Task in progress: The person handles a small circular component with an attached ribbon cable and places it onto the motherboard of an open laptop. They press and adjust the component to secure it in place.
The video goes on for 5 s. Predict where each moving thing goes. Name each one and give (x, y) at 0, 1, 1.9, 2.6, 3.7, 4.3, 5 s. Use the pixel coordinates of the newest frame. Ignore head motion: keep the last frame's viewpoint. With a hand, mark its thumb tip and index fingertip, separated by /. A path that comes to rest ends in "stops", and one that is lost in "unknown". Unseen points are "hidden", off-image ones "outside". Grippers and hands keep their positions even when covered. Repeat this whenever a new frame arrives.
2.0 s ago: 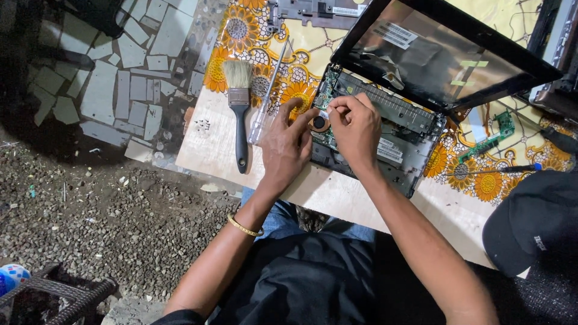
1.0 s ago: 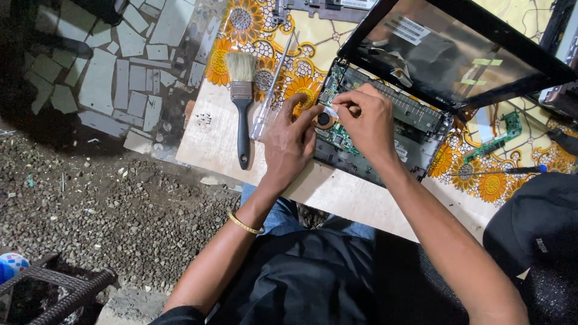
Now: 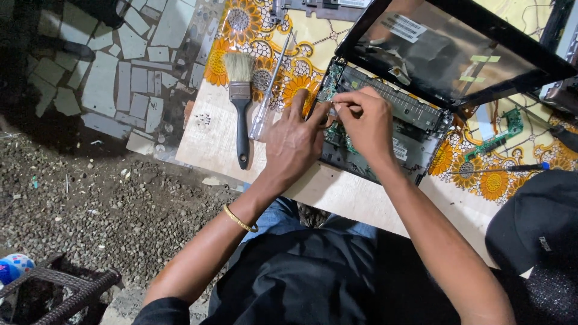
right hand: (341, 107)/(337, 100) (348, 131)/(361, 116) (349, 132)/(362, 117) (331, 116)/(333, 104) (335, 117)/(334, 101) (336, 117)/(333, 98) (343, 114)/(336, 103)

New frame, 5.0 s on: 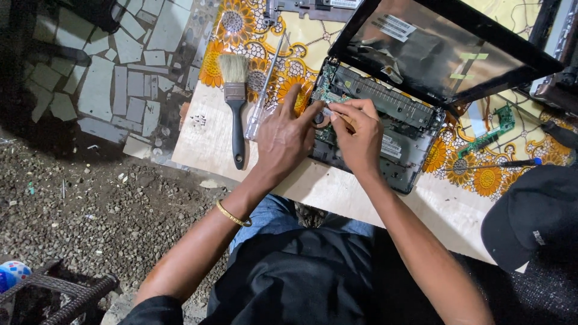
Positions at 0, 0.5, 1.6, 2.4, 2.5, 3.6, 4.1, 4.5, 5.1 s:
left hand: (305, 123)/(321, 104) (303, 114)/(320, 96) (311, 107)/(325, 101) (306, 114)/(324, 108) (307, 112)/(327, 106) (323, 132)/(311, 110) (318, 133)/(309, 119) (315, 129)/(308, 120) (314, 128)/(309, 119)

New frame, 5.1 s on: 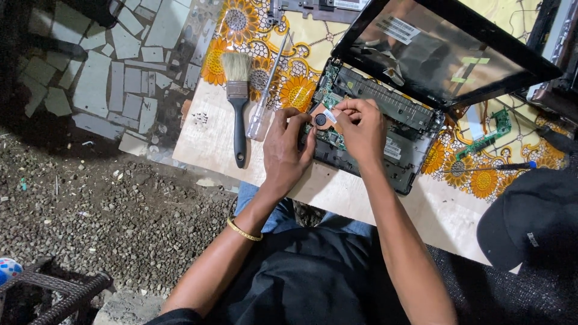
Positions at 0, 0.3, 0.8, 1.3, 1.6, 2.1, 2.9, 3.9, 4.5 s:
small round cooling fan with copper heatsink plate: (328, 116) (331, 119) (334, 125) (338, 132) (336, 132) (337, 131) (337, 131) (331, 127) (327, 120)
left hand: (316, 129)/(311, 120) (315, 122)/(318, 115) (330, 114)/(328, 114) (334, 111)/(331, 118) (332, 113)/(328, 115) (334, 112)/(332, 113) (330, 115)/(334, 113) (322, 124)/(317, 123) (317, 119)/(313, 112)

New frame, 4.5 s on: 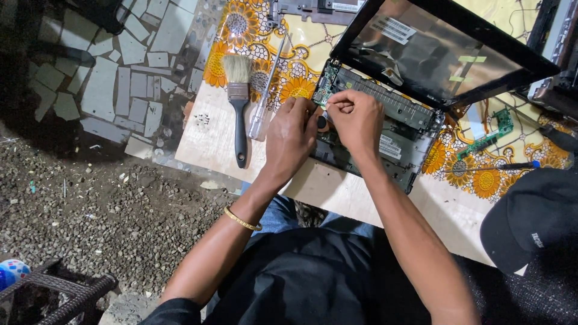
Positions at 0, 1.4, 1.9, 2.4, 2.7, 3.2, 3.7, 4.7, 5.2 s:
left hand: (317, 119)/(312, 112) (313, 119)/(315, 113) (308, 111)/(312, 104) (306, 110)/(312, 103) (306, 111)/(312, 102) (300, 115)/(305, 103) (297, 113)/(306, 104) (320, 120)/(322, 110) (315, 120)/(324, 108)
right hand: (333, 107)/(331, 102) (333, 106)/(331, 101) (333, 105)/(332, 99) (334, 106)/(332, 100) (333, 106)/(331, 99) (344, 132)/(350, 118) (342, 131)/(350, 116) (352, 121)/(356, 107) (417, 169)/(420, 164)

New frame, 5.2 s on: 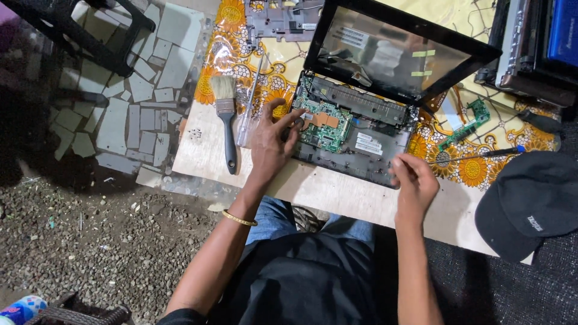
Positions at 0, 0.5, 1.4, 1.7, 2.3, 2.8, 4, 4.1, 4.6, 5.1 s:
left hand: (297, 126)/(303, 114) (285, 125)/(288, 115) (278, 127)/(284, 114) stops
right hand: (395, 161)/(398, 157) (445, 203)/(449, 200) (443, 194)/(450, 190) (445, 195)/(451, 191) (440, 191)/(447, 189) (446, 205)/(449, 199) (435, 197)/(439, 193) (433, 198)/(438, 194) (427, 202)/(430, 199) (434, 201)/(433, 200)

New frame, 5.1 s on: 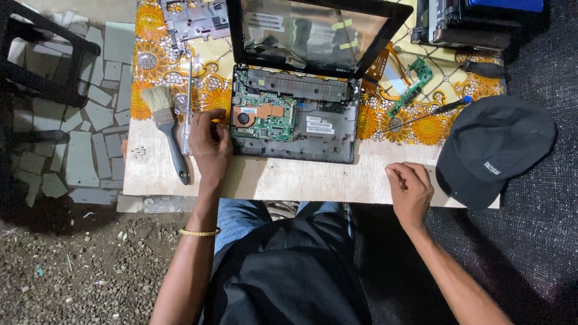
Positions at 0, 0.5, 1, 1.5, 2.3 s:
left hand: (221, 127)/(224, 114) (220, 126)/(224, 114) (221, 124)/(224, 114) (276, 151)/(280, 149) (335, 168)/(336, 167)
right hand: (391, 168)/(390, 168) (401, 158)/(398, 157) (407, 149)/(409, 142) (347, 162)/(347, 154) (339, 170)/(338, 172)

